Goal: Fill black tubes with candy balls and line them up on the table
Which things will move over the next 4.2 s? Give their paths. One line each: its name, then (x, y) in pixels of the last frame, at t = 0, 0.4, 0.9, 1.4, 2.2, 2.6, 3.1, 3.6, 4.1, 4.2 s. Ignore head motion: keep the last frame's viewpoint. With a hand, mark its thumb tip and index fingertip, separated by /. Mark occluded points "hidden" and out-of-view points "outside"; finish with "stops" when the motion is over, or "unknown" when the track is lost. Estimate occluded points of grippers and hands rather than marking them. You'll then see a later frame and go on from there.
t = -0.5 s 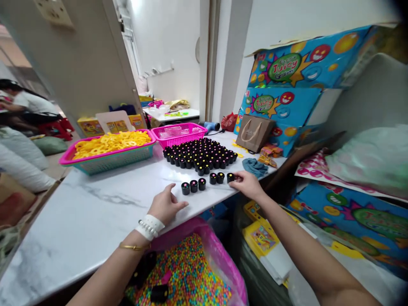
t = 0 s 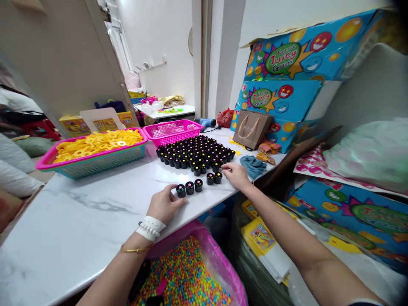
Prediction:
black tube: (181, 190) (185, 187) (186, 184) (186, 181) (190, 180) (184, 172) (181, 171) stops
black tube: (189, 188) (193, 185) (195, 182) (194, 180) (196, 177) (192, 175) (188, 172) stops
black tube: (198, 185) (202, 184) (202, 185) (202, 185) (204, 181) (196, 181) (189, 178) stops
black tube: (210, 178) (209, 179) (206, 177) (201, 176) hidden hidden hidden hidden hidden hidden
black tube: (218, 178) (215, 177) (211, 171) (207, 170) hidden hidden hidden hidden hidden hidden
left hand: (186, 199)/(179, 188) (197, 194)/(186, 187) (194, 187)/(185, 184) (196, 186)/(188, 182) (194, 185)/(192, 180) (186, 179)/(182, 169) (181, 175)/(184, 176) (181, 174)/(179, 167) stops
right hand: (225, 172)/(222, 170) (215, 183)/(221, 179) (211, 176)/(213, 175) (211, 183)/(209, 183) (204, 185)/(206, 181) (196, 185)/(197, 182) (190, 183)/(193, 183) (192, 180)/(189, 172) (196, 181)/(189, 170) (196, 181)/(189, 170)

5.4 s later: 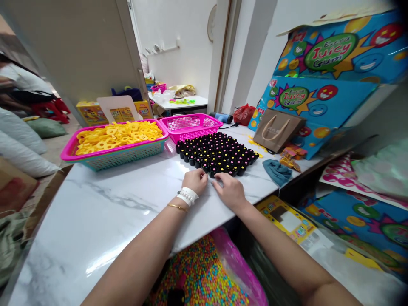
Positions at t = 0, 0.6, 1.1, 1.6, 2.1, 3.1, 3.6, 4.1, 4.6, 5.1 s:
black tube: (176, 297) (176, 297) (199, 299) outside outside (216, 194) stops
black tube: hidden hidden outside outside outside outside outside (221, 294) (227, 281) (237, 258)
left hand: (205, 175)/(206, 179) outside outside outside outside outside outside outside outside outside
right hand: (213, 182)/(214, 179) (209, 287)/(200, 283) outside outside outside outside outside (228, 295)/(217, 291) (234, 279)/(221, 278) (239, 269)/(235, 248)

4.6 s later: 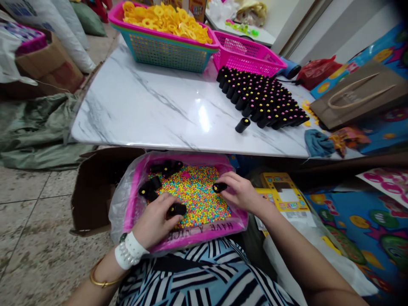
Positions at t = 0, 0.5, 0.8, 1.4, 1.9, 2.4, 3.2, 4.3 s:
black tube: (220, 187) (240, 172) (250, 131) stops
black tube: (177, 210) (177, 209) (179, 207) (195, 203) (198, 208) (212, 193) (222, 188) (264, 133)
black tube: hidden hidden hidden (151, 188) (154, 186) (159, 189) (177, 210) (176, 208)
left hand: (179, 213)/(182, 206) (179, 213)/(183, 204) (181, 212)/(182, 203) (174, 213)/(178, 195) (156, 195)/(154, 182) (165, 195)/(163, 184) (179, 213)/(182, 204) (179, 212)/(180, 201)
right hand: (225, 190)/(216, 184) (238, 178)/(241, 167) (251, 138)/(256, 134) (199, 206)/(192, 201) (204, 211)/(195, 204) (219, 193)/(211, 188) (219, 197)/(218, 185) (234, 174)/(234, 160)

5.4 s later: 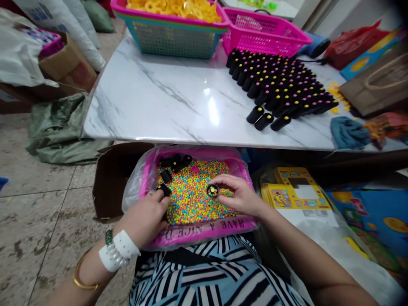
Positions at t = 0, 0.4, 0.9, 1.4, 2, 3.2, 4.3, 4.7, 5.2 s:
black tube: (213, 191) (266, 135) (259, 132) (259, 132) (259, 132) (257, 107) (257, 107) (254, 99) (267, 118)
black tube: (165, 190) (163, 189) (187, 197) (203, 177) (207, 197) (272, 115) (266, 113) (266, 109) hidden
left hand: (165, 221)/(169, 211) (164, 213)/(171, 208) (188, 200)/(189, 190) (168, 185)/(166, 172) (169, 184)/(165, 174) (261, 124)/(252, 110) (248, 106)/(246, 103) (253, 109)/(247, 107) (152, 187)/(153, 184)
right hand: (217, 198)/(209, 187) (261, 141)/(268, 133) (203, 200)/(198, 182) (204, 184)/(198, 179) (209, 204)/(203, 193) (275, 120)/(273, 117) (270, 119)/(276, 120) (269, 120)/(270, 120) (245, 157)/(245, 158)

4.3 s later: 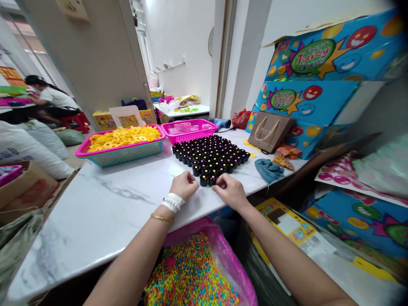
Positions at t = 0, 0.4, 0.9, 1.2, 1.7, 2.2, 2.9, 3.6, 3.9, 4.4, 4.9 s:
black tube: (203, 180) (199, 176) (212, 186) (212, 186) (212, 186) (212, 186) hidden hidden hidden hidden hidden
black tube: hidden hidden outside outside outside (181, 303) (190, 297) (197, 291) (192, 290) outside (189, 216)
left hand: (196, 182)/(194, 180) (201, 182)/(197, 182) outside outside outside outside outside outside outside outside outside
right hand: (215, 186)/(219, 185) (214, 187)/(216, 187) (205, 235)/(206, 235) outside outside outside (200, 297)/(188, 293) (204, 295)/(193, 285) (200, 292)/(189, 284) outside (192, 220)/(193, 210)

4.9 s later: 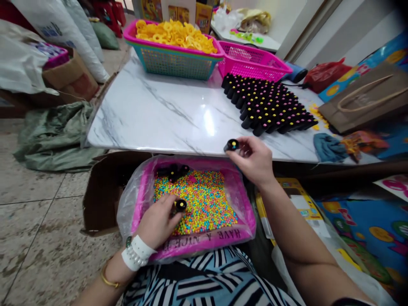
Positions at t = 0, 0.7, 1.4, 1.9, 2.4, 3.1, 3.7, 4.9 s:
black tube: (232, 145) (230, 135) stops
black tube: (179, 206) (204, 211) (213, 210) (217, 205) (249, 149) (243, 135) stops
black tube: hidden hidden (173, 172) (173, 172) (172, 171) (203, 199) (207, 207) (265, 146)
left hand: (180, 211)/(181, 203) (185, 211)/(191, 200) (178, 180)/(173, 165) (180, 177)/(174, 167) (173, 174)/(174, 164) (198, 193)/(191, 182) (191, 179)/(187, 169) (192, 181)/(191, 173)
right hand: (231, 150)/(236, 143) (207, 214)/(202, 206) (216, 214)/(208, 206) (222, 207)/(214, 199) (244, 156)/(247, 148) (207, 203)/(199, 194) (214, 211)/(205, 204) (260, 155)/(264, 147)

